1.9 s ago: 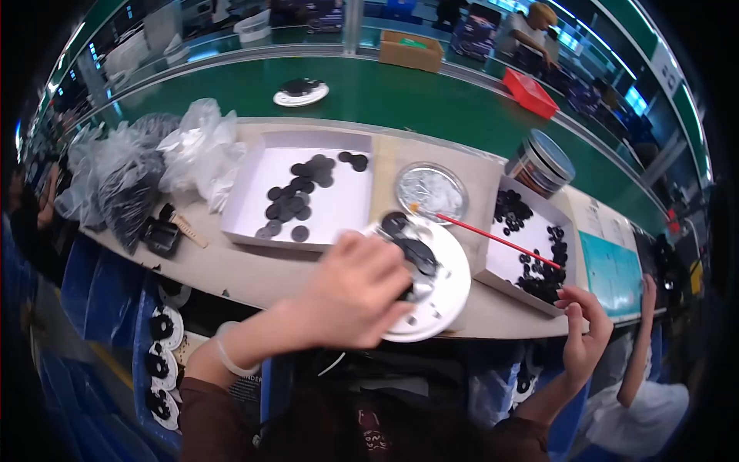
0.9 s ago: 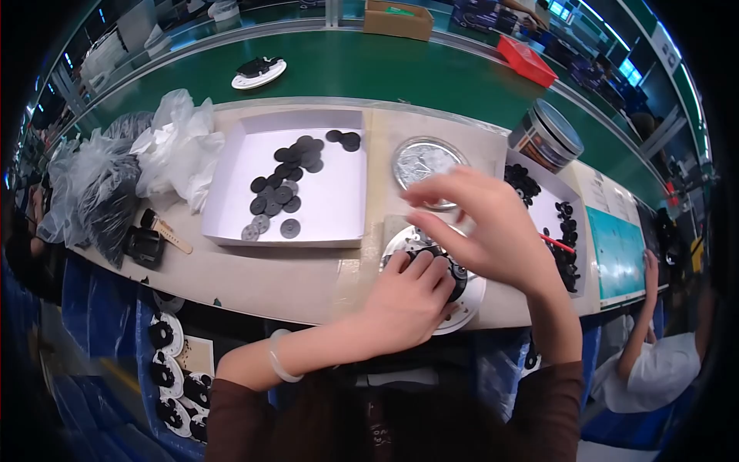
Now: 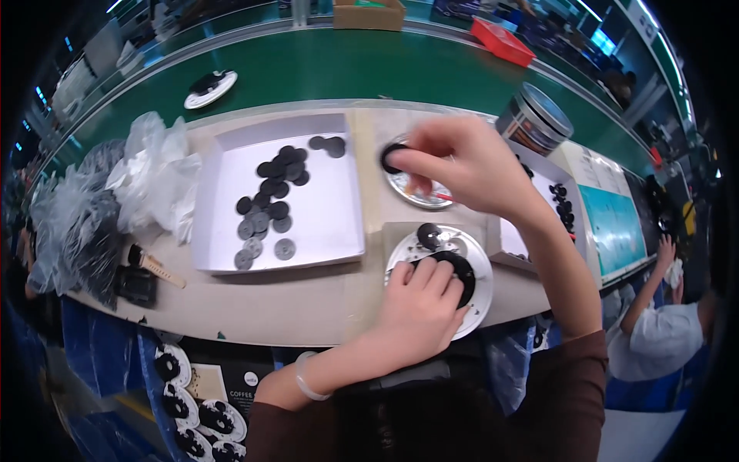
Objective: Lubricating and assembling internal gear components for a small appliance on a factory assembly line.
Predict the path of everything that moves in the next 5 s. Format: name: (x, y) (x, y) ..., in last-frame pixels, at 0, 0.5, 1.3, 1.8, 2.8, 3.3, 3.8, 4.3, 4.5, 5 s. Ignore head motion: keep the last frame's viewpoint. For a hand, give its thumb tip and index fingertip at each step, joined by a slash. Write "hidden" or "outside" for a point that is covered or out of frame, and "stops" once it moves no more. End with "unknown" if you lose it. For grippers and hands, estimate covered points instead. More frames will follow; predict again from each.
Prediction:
large black gear: (394, 158) (455, 253) stops
small black gear: hidden hidden hidden (558, 191) (473, 276) (464, 277) (465, 279) (459, 281) (460, 280) (466, 279)
left hand: (463, 314)/(454, 292) (455, 313)/(461, 261) (446, 315)/(458, 267) (448, 312)/(456, 265) (453, 313)/(457, 279) (449, 314)/(459, 278) stops
right hand: (396, 165)/(411, 179) (467, 248)/(470, 255) (584, 196)/(582, 200) (565, 194)/(567, 195) (477, 268)/(471, 269) (504, 234)/(508, 245) (519, 209)/(518, 199) (515, 210)/(513, 203) (516, 208)/(514, 200) (526, 203)/(530, 194)

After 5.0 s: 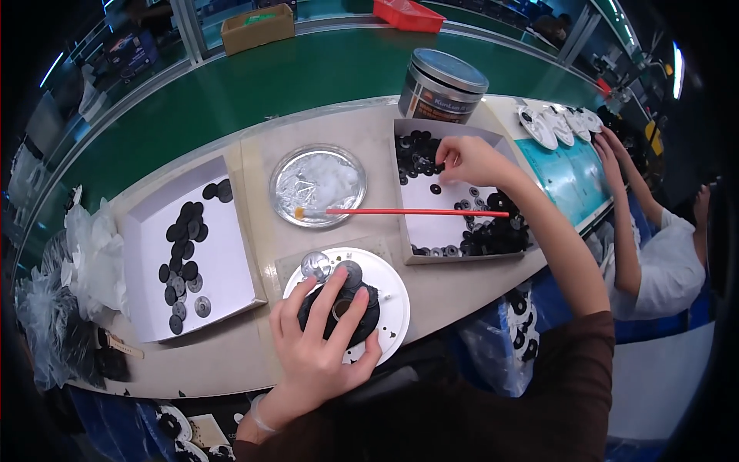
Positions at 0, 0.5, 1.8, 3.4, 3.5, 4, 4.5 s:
red-handled brush: (404, 211) (404, 211) (404, 211) (443, 214) (450, 222) (473, 186) (504, 228)
small black gear: (441, 166) (438, 166) (363, 284) hidden hidden hidden hidden
right hand: (443, 179)/(446, 168) (440, 169)/(444, 165) (362, 282)/(382, 285) (382, 202)/(375, 196) (394, 206)/(388, 200) (437, 183)/(436, 179) (512, 219)/(503, 212)

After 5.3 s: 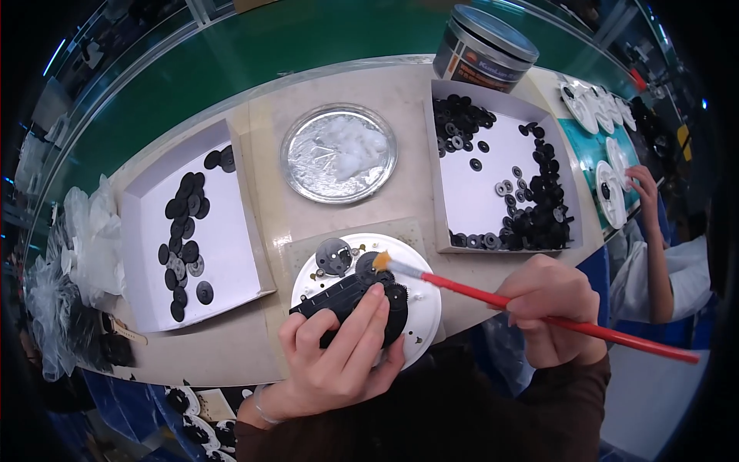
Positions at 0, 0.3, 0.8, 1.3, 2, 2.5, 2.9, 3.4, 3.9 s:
white round plate with black gear housing: (366, 304) (366, 303) (366, 303) (368, 302) (367, 302) (367, 302) (369, 302) (336, 132) (238, 66)
red-handled brush: (537, 314) (554, 299) (532, 232) (538, 265) (554, 280) (546, 209) (424, 181) (419, 209) (419, 209)
left hand: (385, 337)/(381, 306) (384, 338)/(379, 307) (380, 340)/(377, 307) (381, 341)/(377, 308) (383, 339)/(378, 309) (383, 337)/(377, 306) (392, 337)/(378, 310) (319, 136)/(296, 134) (231, 63)/(225, 58)
right hand: (497, 319)/(506, 309) (531, 308)/(546, 291) (545, 224)/(538, 225) (545, 265)/(542, 258) (552, 282)/(553, 273) (533, 204)/(524, 195) (535, 172)/(516, 170) (598, 220)/(589, 218) (619, 241)/(612, 244)

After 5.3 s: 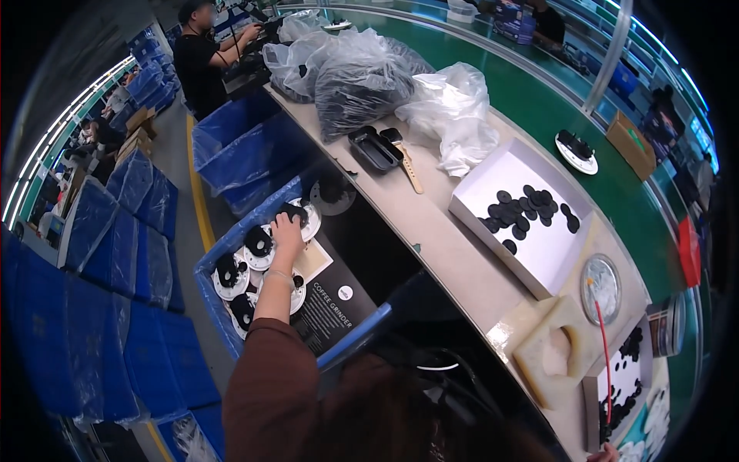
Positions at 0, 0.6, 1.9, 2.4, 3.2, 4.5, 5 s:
white round plate with black gear housing: (297, 219) (437, 218) (561, 356) (561, 356) (567, 354) (576, 354) (576, 355)
large black gear: hidden hidden hidden (537, 212) (612, 330) (577, 346) (577, 347)
left hand: (302, 243)/(295, 217) (438, 291)/(408, 226) (555, 386)/(557, 363) (555, 390)/(555, 369) (551, 388)/(562, 368) (551, 382)/(575, 353) (552, 382)/(577, 351)
right hand: (612, 450)/(608, 441) (601, 446)/(594, 442) (592, 291)/(596, 271) (544, 220)/(541, 212) (612, 333)/(604, 334) (585, 351)/(578, 364) (585, 350)/(577, 361)

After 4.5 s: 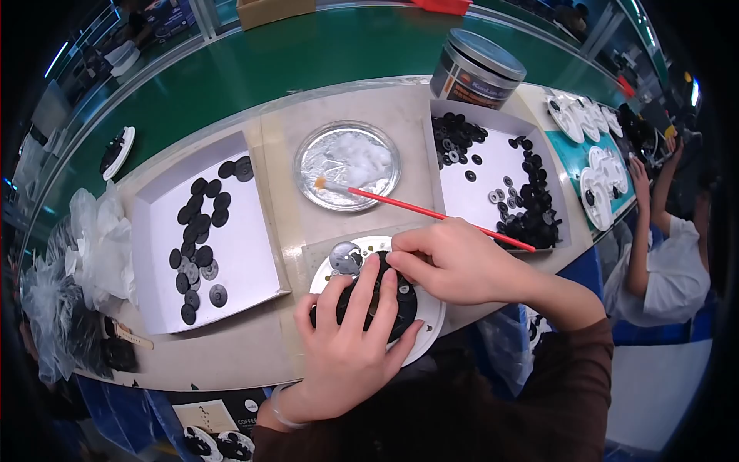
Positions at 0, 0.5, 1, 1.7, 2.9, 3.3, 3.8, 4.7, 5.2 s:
small black gear: hidden hidden hidden (466, 141) (422, 269) (407, 281) (404, 282) (404, 281) (399, 290)
left hand: (406, 323)/(385, 281) (407, 322)/(386, 275) (403, 326)/(388, 278) (394, 325)/(382, 279) (401, 328)/(382, 300) (401, 326)/(383, 301) (404, 325)/(380, 305) (403, 325)/(378, 306) (396, 327)/(387, 291)
right hand: (396, 258)/(411, 268) (396, 255)/(406, 265) (521, 131)/(523, 133) (472, 142)/(474, 136) (415, 256)/(406, 256) (411, 272)/(399, 274) (405, 275)/(400, 274) (403, 273)/(398, 273) (465, 197)/(471, 208)

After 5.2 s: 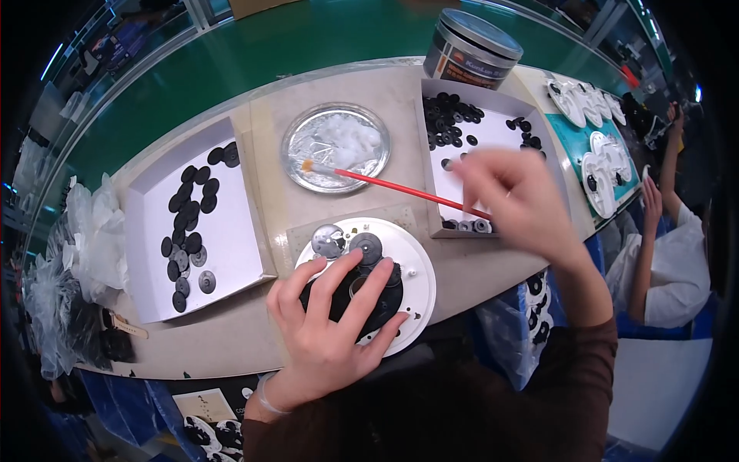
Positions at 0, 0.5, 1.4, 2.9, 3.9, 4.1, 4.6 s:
red-handled brush: (416, 193) (416, 193) (416, 193) (437, 138) (466, 145) (495, 150) (496, 173)
small black gear: (447, 164) (468, 161) (389, 259) hidden hidden hidden hidden
right hand: (460, 176)/(468, 189) (474, 165)/(477, 156) (396, 253)/(404, 254) (390, 147)/(382, 140) (507, 122)/(493, 134) (502, 144)/(492, 142) (461, 171)/(457, 162)

